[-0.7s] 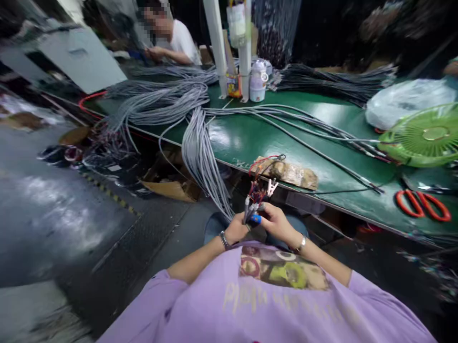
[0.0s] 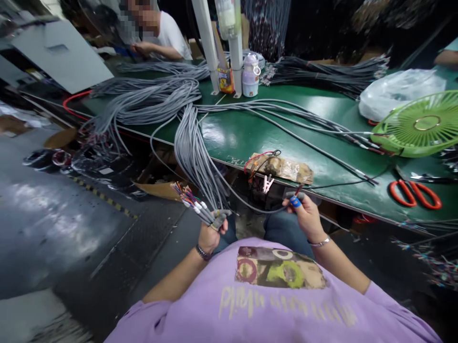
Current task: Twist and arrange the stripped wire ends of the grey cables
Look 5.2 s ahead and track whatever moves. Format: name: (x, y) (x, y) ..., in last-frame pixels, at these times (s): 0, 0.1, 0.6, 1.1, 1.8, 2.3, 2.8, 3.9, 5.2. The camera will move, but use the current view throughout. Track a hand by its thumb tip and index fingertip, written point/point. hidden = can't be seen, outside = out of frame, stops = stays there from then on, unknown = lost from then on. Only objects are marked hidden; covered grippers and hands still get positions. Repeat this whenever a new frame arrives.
bundle of grey cables with stripped ends: (205, 214) (206, 213) (237, 193) (239, 199) (250, 200) (244, 199) (247, 199) (236, 195) (243, 203)
single grey cable: (250, 206) (249, 203) (256, 216) hidden hidden hidden hidden hidden hidden
left hand: (224, 215)/(229, 215) (220, 215)/(230, 221) (255, 204)/(253, 212) (260, 205)/(260, 205) (266, 214)/(261, 218) (263, 212)/(256, 215) (263, 214)/(257, 224) (256, 201)/(256, 207) (262, 210)/(260, 217)
right hand: (291, 199)/(287, 197) (294, 198)/(288, 196) (269, 203)/(264, 203) (258, 210)/(258, 211) (259, 204)/(258, 205) (263, 203)/(262, 206) (259, 208)/(260, 210) (262, 206)/(265, 210) (263, 205)/(261, 205)

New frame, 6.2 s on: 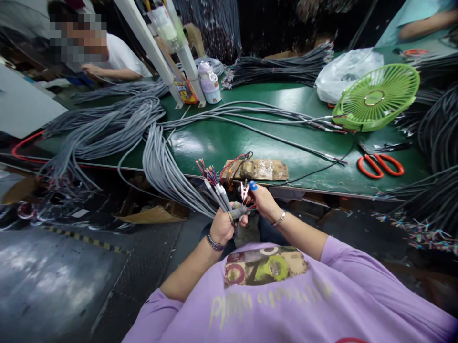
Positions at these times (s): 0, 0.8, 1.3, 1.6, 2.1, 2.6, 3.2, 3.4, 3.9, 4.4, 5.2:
bundle of grey cables with stripped ends: (221, 198) (222, 200) (224, 206) (221, 206) (224, 203) (222, 210) (223, 205) (223, 206) (220, 207) (220, 208) (231, 205)
right hand: (250, 181)/(243, 193) (253, 177)/(239, 191) (250, 180)/(241, 193) (248, 181)/(241, 191) (248, 177)/(240, 188) (249, 180)/(240, 190) (248, 177)/(240, 188) (252, 177)/(241, 189) (249, 180)/(241, 188) (252, 177)/(242, 188) (241, 211)/(245, 211)

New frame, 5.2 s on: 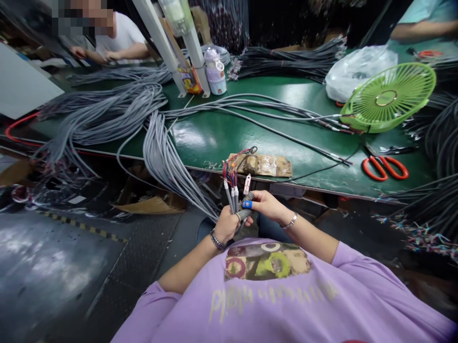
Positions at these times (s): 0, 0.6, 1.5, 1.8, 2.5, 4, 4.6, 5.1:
bundle of grey cables with stripped ends: (233, 199) (220, 201) (225, 197) (222, 200) (224, 198) (225, 194) (225, 199) (230, 207)
left hand: (251, 209)/(250, 215) (246, 205)/(246, 209) (249, 203)/(248, 210) (246, 203)/(246, 207) (248, 202)/(247, 208) (248, 201)/(248, 206) (248, 204)/(248, 209) (250, 212)/(250, 219)
right hand: (244, 205)/(246, 206) (253, 179)/(247, 190) (257, 172)/(244, 184) (251, 176)/(244, 185) (251, 175)/(243, 184) (252, 173)/(244, 186) (258, 178)/(248, 192) (245, 207)/(248, 208)

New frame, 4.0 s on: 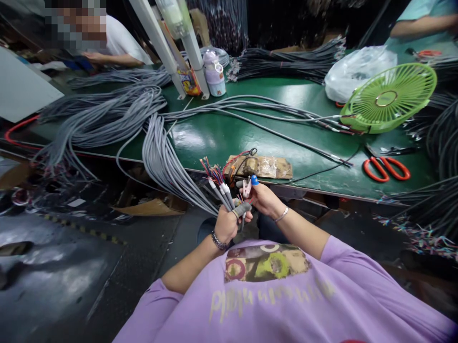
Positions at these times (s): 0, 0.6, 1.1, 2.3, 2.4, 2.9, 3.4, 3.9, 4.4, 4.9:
bundle of grey cables with stripped ends: (225, 197) (225, 202) (230, 210) (225, 198) (225, 198) (226, 198) (223, 203) (226, 200) (223, 205) (224, 201)
left hand: (249, 204)/(248, 209) (248, 207)/(248, 212) (250, 215)/(250, 222) (249, 204)/(249, 208) (249, 204)/(249, 208) (249, 205)/(249, 210) (249, 206)/(248, 210) (250, 204)/(250, 210) (249, 207)/(248, 212) (247, 203)/(247, 208)
right hand: (252, 176)/(244, 189) (258, 180)/(248, 194) (245, 210)/(248, 211) (252, 178)/(244, 191) (252, 177)/(244, 189) (255, 176)/(243, 189) (252, 181)/(247, 190) (251, 175)/(243, 185) (251, 179)/(244, 186) (250, 179)/(244, 186)

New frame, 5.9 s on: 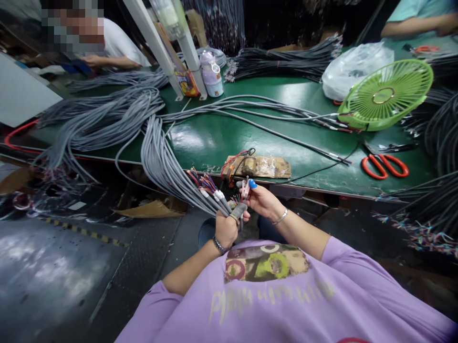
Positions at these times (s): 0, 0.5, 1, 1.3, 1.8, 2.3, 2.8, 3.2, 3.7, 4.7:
bundle of grey cables with stripped ends: (220, 203) (222, 202) (220, 201) (217, 205) (214, 210) (227, 204) (222, 207) (216, 205) (221, 198) (222, 199)
right hand: (249, 180)/(243, 186) (248, 180)/(243, 186) (249, 179)/(241, 187) (250, 178)/(242, 185) (252, 179)/(242, 188) (244, 207)/(245, 208) (244, 205)/(247, 206) (253, 186)/(248, 196) (250, 177)/(243, 186) (250, 175)/(242, 185)

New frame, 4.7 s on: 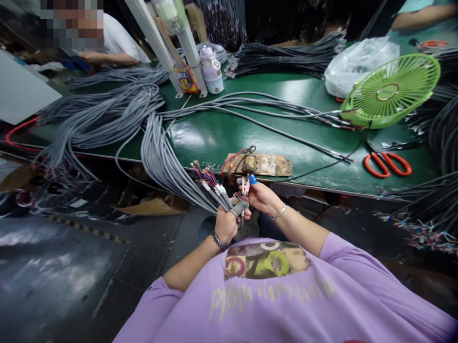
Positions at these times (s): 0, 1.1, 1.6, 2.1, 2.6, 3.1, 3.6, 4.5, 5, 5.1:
bundle of grey cables with stripped ends: (222, 197) (222, 200) (217, 205) (217, 205) (221, 198) (220, 204) (223, 196) (224, 202) (148, 232) (141, 241)
left hand: (246, 201)/(246, 206) (246, 200)/(246, 206) (242, 206)/(242, 210) (243, 207)/(244, 212) (245, 200)/(245, 204) (245, 205)/(244, 209) (247, 201)/(247, 207) (248, 208)/(249, 211) (167, 220)/(177, 219) (158, 226)/(169, 224)
right hand: (250, 173)/(242, 183) (249, 177)/(239, 187) (250, 190)/(245, 198) (247, 196)/(249, 195) (249, 172)/(243, 182) (252, 175)/(244, 186) (252, 177)/(242, 187) (262, 180)/(254, 188) (273, 172)/(272, 170) (273, 173)/(272, 171)

